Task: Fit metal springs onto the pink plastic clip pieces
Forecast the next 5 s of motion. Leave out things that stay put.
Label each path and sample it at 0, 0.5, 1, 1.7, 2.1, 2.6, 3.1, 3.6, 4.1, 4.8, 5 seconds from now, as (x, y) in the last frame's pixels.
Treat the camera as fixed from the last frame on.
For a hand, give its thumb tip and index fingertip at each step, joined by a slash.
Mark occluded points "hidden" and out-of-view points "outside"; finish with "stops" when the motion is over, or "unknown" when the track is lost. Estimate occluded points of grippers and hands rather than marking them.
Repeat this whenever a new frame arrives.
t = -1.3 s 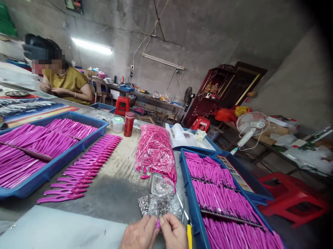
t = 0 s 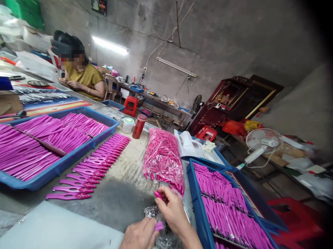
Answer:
long pink plastic clip piece: (159, 226) (162, 235) (162, 246) outside outside outside hidden hidden hidden hidden hidden
short dark pink clip lever: (159, 196) (174, 230) (176, 244) outside outside outside outside outside outside stops
left hand: (154, 229)/(156, 229) (158, 239)/(160, 237) outside/(160, 248) outside outside outside outside outside outside outside outside
right hand: (159, 197)/(156, 196) (171, 232)/(166, 231) (174, 246)/(168, 242) (174, 245)/outside outside outside outside outside (178, 243)/(173, 246) (172, 222)/(168, 229) (173, 222)/(167, 227)

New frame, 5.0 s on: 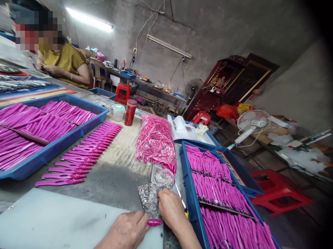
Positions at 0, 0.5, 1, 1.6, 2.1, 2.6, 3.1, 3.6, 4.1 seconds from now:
right hand: (164, 196)/(160, 201) (165, 198)/(160, 200) (168, 204)/(165, 212) (167, 197)/(163, 203) (165, 198)/(162, 202) (166, 196)/(165, 206) (165, 225)/(162, 236) stops

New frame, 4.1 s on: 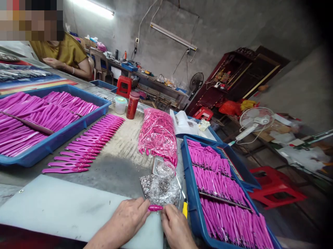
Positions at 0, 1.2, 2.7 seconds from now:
right hand: (167, 212)/(162, 220) (160, 204)/(162, 212) (160, 207)/(157, 218)

